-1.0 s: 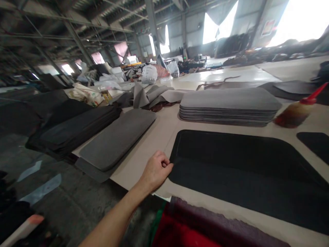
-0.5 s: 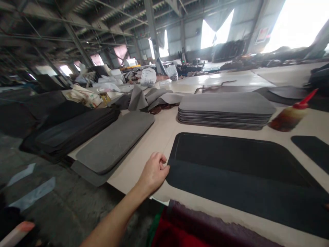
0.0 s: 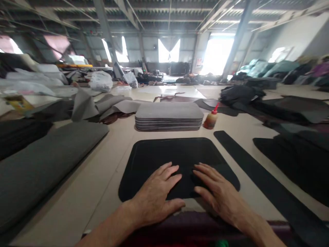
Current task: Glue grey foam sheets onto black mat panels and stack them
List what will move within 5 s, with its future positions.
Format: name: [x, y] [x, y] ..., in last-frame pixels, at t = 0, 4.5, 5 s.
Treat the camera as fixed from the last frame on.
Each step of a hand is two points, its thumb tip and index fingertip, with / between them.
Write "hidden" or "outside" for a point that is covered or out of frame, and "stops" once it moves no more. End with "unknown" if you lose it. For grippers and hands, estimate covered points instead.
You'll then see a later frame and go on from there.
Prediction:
black fabric strip: [186, 184] [160, 192] [160, 192]
glue bottle with red nozzle: [211, 119] [212, 112] [187, 139]
right hand: [197, 187]/[193, 174] [207, 119]/[212, 115] [193, 153]/[196, 141]

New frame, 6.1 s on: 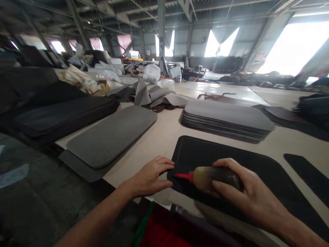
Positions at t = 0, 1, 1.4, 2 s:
glue bottle with red nozzle: [211, 180] [199, 179] [200, 178] [210, 180]
right hand: [215, 180]/[214, 172] [205, 178]/[198, 176] [206, 177]/[200, 177] [218, 179]/[213, 178]

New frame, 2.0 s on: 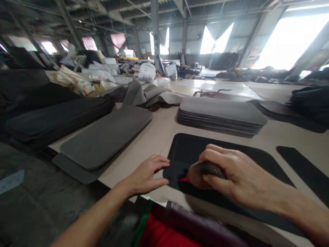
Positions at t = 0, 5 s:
grey foam sheet: [109, 135] [109, 126]
left hand: [168, 183]/[173, 167] [59, 147]/[65, 149]
right hand: [210, 174]/[206, 173] [198, 143]/[198, 143]

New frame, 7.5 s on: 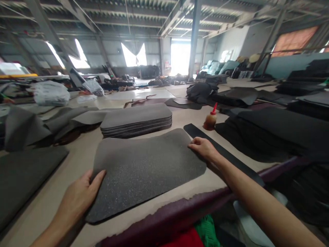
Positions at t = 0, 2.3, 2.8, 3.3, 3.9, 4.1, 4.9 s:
left hand: [102, 171]/[101, 179] [100, 181]/[96, 190] [101, 182]/[97, 189] [114, 177]/[113, 175] [138, 178]/[135, 161] [123, 180]/[116, 166] [138, 188]/[142, 169]

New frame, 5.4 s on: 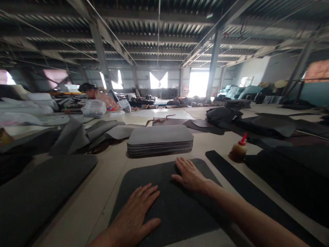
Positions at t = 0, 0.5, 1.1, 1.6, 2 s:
grey foam sheet: [167, 199] [167, 199] [167, 199] [167, 199] [170, 146]
left hand: [158, 222]/[160, 195] [153, 206]/[149, 186] outside/[143, 217] unknown
right hand: [171, 177]/[176, 161] [183, 172]/[190, 161] [223, 235]/[210, 201] unknown

